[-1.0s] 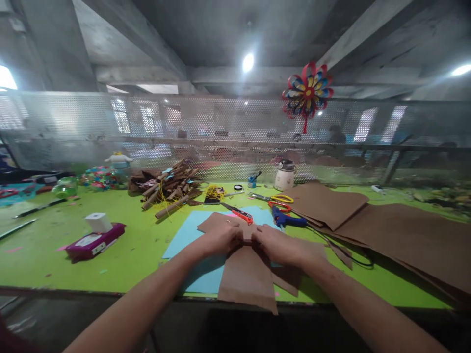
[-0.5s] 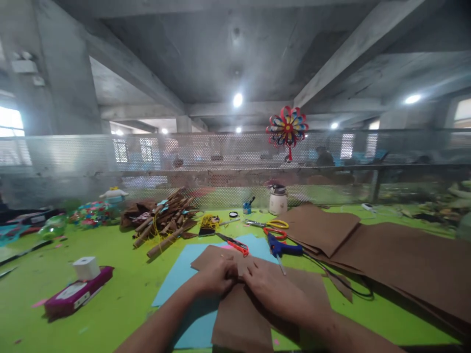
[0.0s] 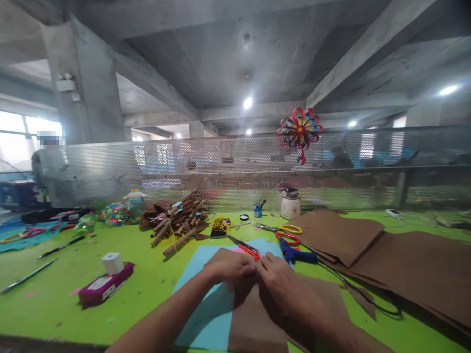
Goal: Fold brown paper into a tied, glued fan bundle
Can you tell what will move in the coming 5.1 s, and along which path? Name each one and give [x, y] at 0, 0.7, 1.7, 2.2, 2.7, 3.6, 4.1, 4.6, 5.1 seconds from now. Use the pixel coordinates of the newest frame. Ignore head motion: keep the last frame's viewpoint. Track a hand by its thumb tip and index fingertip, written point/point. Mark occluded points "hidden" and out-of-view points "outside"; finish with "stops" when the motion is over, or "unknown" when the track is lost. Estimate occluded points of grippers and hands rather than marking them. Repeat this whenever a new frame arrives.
pleated brown paper strip: [254, 316] [254, 314] [262, 321] [262, 315] [262, 307] [251, 302] [256, 318] [262, 320] [266, 310]
right hand: [267, 278]/[255, 271] [258, 267]/[268, 282] [260, 278]/[267, 287] [263, 273]/[271, 279] [266, 260]/[272, 269] [262, 275]/[259, 278] [261, 284]/[260, 289] [264, 286]/[262, 286] [277, 288]/[274, 290]

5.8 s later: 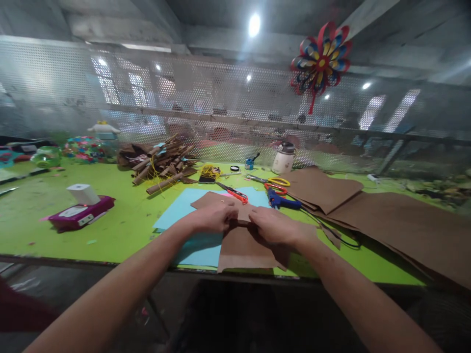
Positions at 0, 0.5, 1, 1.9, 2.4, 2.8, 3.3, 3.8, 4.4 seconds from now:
pleated brown paper strip: [245, 243] [240, 242] [236, 244] [241, 245] [243, 240] [248, 237] [253, 244] [234, 236] [242, 243]
left hand: [232, 224]/[233, 226] [238, 211]/[236, 219] [238, 216]/[234, 222] [241, 219]/[238, 224] [240, 216]/[231, 223] [239, 209]/[227, 218] [240, 214]/[233, 222] [235, 200]/[239, 201] [241, 220]/[238, 222]
right hand: [259, 227]/[254, 225] [253, 214]/[250, 219] [243, 218]/[242, 216] [242, 221]/[246, 226] [249, 217]/[257, 225] [260, 199]/[250, 199] [253, 222]/[240, 209] [251, 212]/[244, 214] [246, 221]/[245, 223]

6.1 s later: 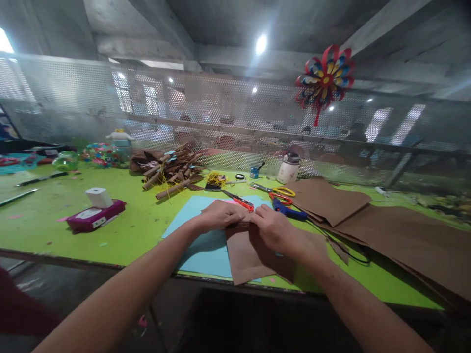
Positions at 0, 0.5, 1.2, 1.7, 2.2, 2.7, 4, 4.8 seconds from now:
pleated brown paper strip: [249, 250] [246, 248] [252, 248] [256, 242] [256, 241] [258, 239] [247, 248] [248, 242]
right hand: [261, 225]/[254, 227] [255, 222]/[248, 218] [252, 219]/[257, 223] [255, 217]/[261, 220] [257, 214]/[263, 222] [258, 218]/[249, 206] [250, 231]/[248, 232] [264, 234]/[259, 236]

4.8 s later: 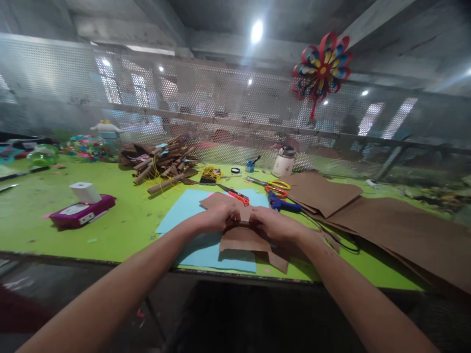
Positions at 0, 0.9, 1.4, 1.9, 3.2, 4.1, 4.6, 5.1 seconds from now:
pleated brown paper strip: [244, 235] [242, 235] [243, 234] [244, 235] [250, 231] [238, 213] [242, 235] [242, 234]
left hand: [233, 224]/[237, 225] [234, 206]/[230, 218] unknown
right hand: [259, 227]/[254, 229] [258, 216]/[251, 218] [253, 212]/[249, 215] [248, 212]/[250, 220] [258, 211]/[263, 215] [248, 219]/[241, 216] [250, 220]/[247, 221] [252, 223]/[249, 225]

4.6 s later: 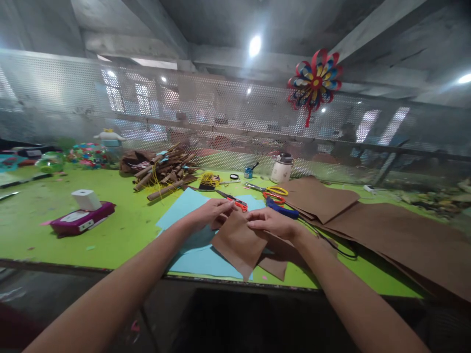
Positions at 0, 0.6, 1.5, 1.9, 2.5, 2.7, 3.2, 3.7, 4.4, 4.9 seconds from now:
pleated brown paper strip: [239, 241] [239, 240] [241, 241] [242, 238] [237, 238] [237, 237] [241, 235] [243, 238] [243, 238] [249, 238]
left hand: [237, 205]/[240, 214] [235, 229]/[231, 230] [232, 230]/[236, 229] unknown
right hand: [248, 226]/[244, 227] [250, 229]/[247, 231] [258, 233]/[250, 235] [258, 237]/[248, 234] [250, 222]/[241, 218] [250, 220]/[241, 218] [248, 210]/[252, 223] [245, 215]/[251, 221] [250, 221]/[259, 230] [253, 231]/[240, 216]

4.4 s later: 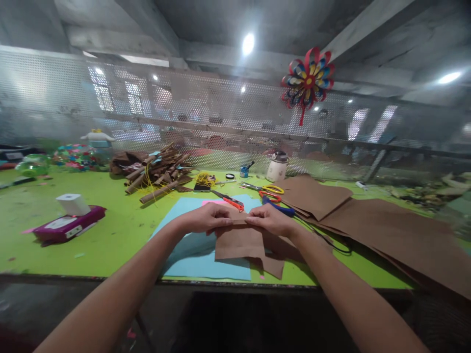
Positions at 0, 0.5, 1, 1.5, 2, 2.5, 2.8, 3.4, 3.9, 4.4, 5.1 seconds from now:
pleated brown paper strip: [240, 239] [246, 239] [236, 227] [239, 243] [240, 243] [242, 241] [242, 243] [241, 244] [235, 236] [235, 235] [240, 234]
right hand: [246, 221]/[256, 230] [250, 232]/[237, 217] [251, 223]/[243, 219] [244, 230]/[241, 233] [245, 233]/[243, 235] [256, 235]/[252, 235] [260, 240]/[253, 239] [250, 236]/[250, 238] [246, 224]/[236, 216] [244, 219]/[237, 216] [245, 216]/[251, 224]

